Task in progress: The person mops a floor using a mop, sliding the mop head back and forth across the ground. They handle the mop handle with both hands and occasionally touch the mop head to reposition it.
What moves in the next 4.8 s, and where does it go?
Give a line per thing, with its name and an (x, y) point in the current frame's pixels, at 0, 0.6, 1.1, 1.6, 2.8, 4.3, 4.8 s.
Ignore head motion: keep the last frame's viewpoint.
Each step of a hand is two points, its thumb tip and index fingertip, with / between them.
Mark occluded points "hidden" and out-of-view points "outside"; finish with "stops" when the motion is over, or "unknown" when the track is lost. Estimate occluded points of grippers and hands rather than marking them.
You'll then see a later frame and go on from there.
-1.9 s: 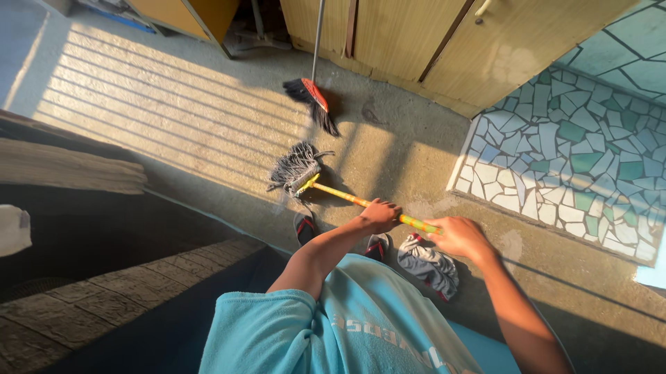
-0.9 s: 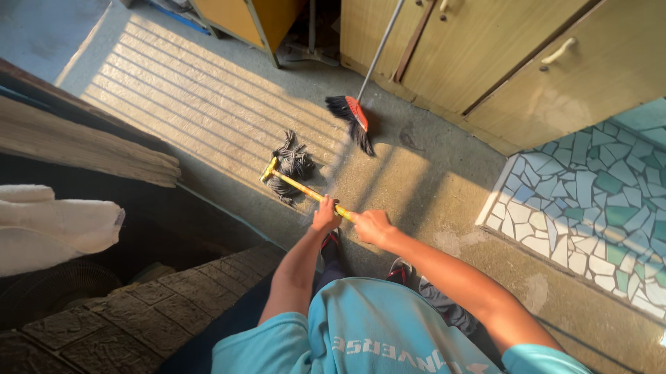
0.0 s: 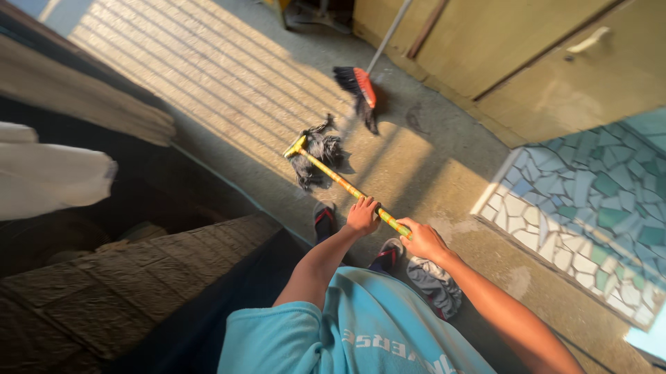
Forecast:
string mop with yellow handle: (330, 172) (272, 149) (307, 174) (300, 175) (330, 175) (337, 171) (277, 155)
left hand: (380, 218)/(380, 203) (300, 181)/(310, 182) (350, 188)/(356, 194) (346, 185)/(350, 190) (370, 191)/(376, 195) (380, 203)/(364, 200) (308, 173)/(305, 173)
right hand: (403, 239)/(399, 221) (326, 201)/(324, 192) (384, 237)/(385, 219) (390, 239)/(389, 220) (410, 236)/(408, 220) (414, 243)/(411, 238) (327, 208)/(328, 211)

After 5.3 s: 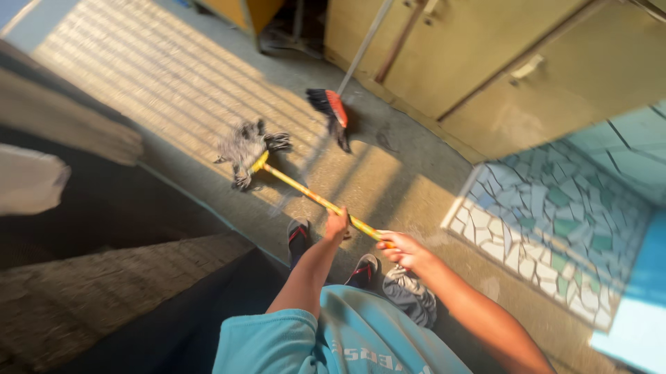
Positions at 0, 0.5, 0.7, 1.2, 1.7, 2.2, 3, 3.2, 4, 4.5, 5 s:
string mop with yellow handle: (296, 185) (355, 204) (334, 197) (284, 179) (353, 207) (342, 203) (349, 193) (375, 202) (317, 164) (327, 162) (309, 149)
left hand: (345, 206)/(338, 210) (408, 223)/(401, 221) (378, 211)/(372, 209) (342, 218)/(340, 198) (412, 241)/(406, 228) (393, 231)/(394, 224) (397, 229)/(393, 208) (415, 245)/(414, 228) (347, 204)/(349, 191) (354, 214)/(357, 206) (331, 203)/(334, 189)
right hand: (380, 236)/(373, 231) (452, 263)/(442, 250) (413, 244)/(405, 232) (353, 226)/(352, 221) (440, 248)/(437, 243) (428, 238)/(423, 231) (416, 238)/(416, 236) (440, 252)/(438, 248) (364, 217)/(366, 217) (362, 227)/(365, 229) (335, 218)/(339, 215)

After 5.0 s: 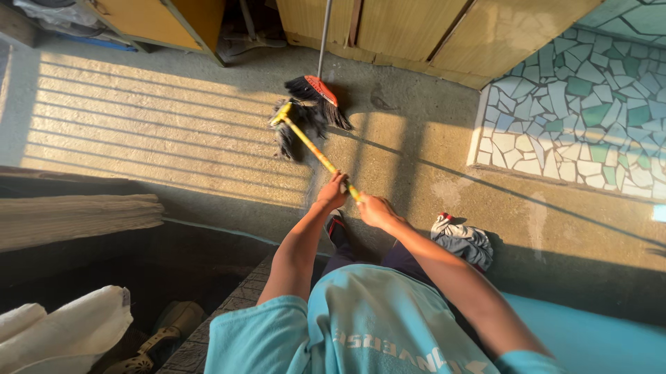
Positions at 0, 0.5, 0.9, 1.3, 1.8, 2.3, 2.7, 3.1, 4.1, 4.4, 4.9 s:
string mop with yellow handle: (310, 145) (329, 168) (421, 181) (483, 173) (484, 140) (474, 136) (472, 171) (498, 184) (525, 143) (501, 162) (480, 173)
left hand: (350, 190)/(349, 175) (351, 192)/(359, 201) (439, 202)/(443, 213) (479, 201)/(480, 213) (483, 186)/(478, 186) (482, 188)/(468, 176) (475, 223)/(463, 211) (489, 237)/(482, 233) (489, 202)/(498, 184) (480, 226)/(495, 209) (462, 241)/(470, 230)
right hand: (359, 203)/(362, 199) (374, 225)/(375, 214) (479, 275)/(479, 257) (518, 275)/(516, 262) (498, 213)/(491, 214) (494, 216)/(492, 219) (484, 254)/(481, 255) (509, 277)/(503, 270) (512, 217)/(512, 216) (498, 239)/(498, 239) (475, 258)/(477, 255)

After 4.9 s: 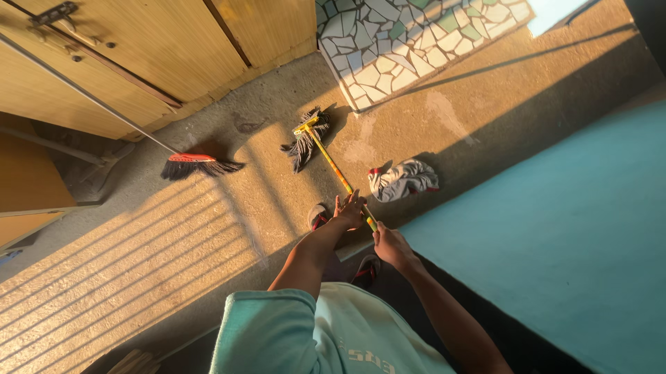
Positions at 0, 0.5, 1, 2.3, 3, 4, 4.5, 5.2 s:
string mop with yellow handle: (329, 159) (303, 107) (311, 139) (279, 131) (306, 182) (326, 184) (319, 172) (313, 190)
left hand: (366, 216)/(366, 200) (341, 162)/(338, 144) (353, 196)/(350, 177) (337, 185)/(324, 162) (360, 214)/(357, 203) (371, 219)/(369, 206) (366, 212)/(362, 193) (365, 198)/(356, 185)
right hand: (374, 233)/(377, 226) (350, 171)/(352, 168) (363, 208)/(364, 199) (345, 190)/(344, 189) (376, 235)/(375, 234) (391, 244)/(391, 235) (378, 230)/(380, 230) (389, 214)/(383, 208)

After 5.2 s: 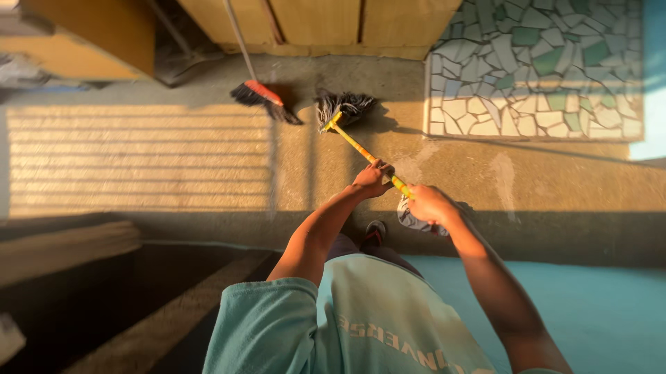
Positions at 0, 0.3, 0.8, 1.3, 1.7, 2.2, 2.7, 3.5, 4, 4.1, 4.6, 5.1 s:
string mop with yellow handle: (355, 144) (306, 167) (196, 196) (164, 203) (172, 208) (230, 197) (243, 197) (192, 209) (236, 190) (252, 183) (269, 178) (182, 197)
left hand: (391, 185)/(392, 170) (363, 186)/(356, 173) (265, 196)/(256, 188) (230, 203)/(216, 191) (242, 205)/(229, 193) (296, 189)/(288, 179) (308, 190)/(303, 184) (261, 204)/(244, 192) (302, 195)/(289, 172) (313, 189)/(303, 168) (330, 182)/(324, 171) (244, 195)/(226, 185)
right hand: (409, 202)/(406, 196) (380, 197)/(375, 183) (272, 207)/(268, 196) (228, 214)/(226, 204) (240, 214)/(236, 204) (295, 196)/(289, 185) (320, 193)/(314, 182) (264, 207)/(258, 197) (309, 186)/(304, 176) (324, 180)/(319, 170) (345, 185)/(337, 175) (251, 200)/(245, 191)

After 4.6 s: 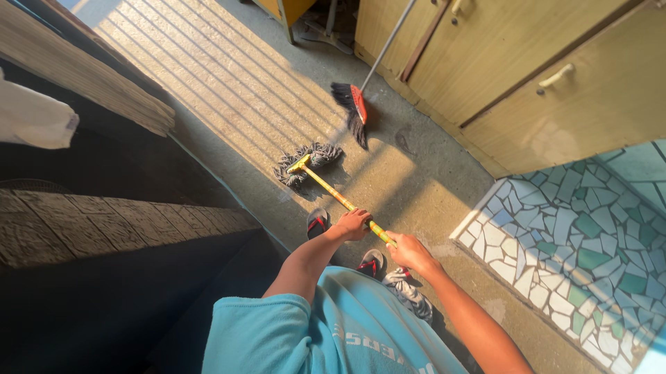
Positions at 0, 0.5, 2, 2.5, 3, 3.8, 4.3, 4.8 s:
string mop with yellow handle: (331, 190) (251, 147) (300, 166) (351, 187) (355, 193) (351, 180) (351, 182) (317, 174)
left hand: (372, 231)/(373, 218) (298, 184)/(290, 165) (345, 209)/(341, 187) (390, 224)/(396, 210) (390, 236)/(392, 226) (382, 210)/(385, 203) (382, 224)/(387, 208) (354, 209)/(353, 195)
right hand: (389, 246)/(387, 232) (301, 193)/(301, 182) (345, 218)/(345, 208) (417, 237)/(418, 233) (412, 250)/(414, 239) (410, 229)/(410, 222) (411, 235)/(413, 228) (367, 224)/(370, 214)

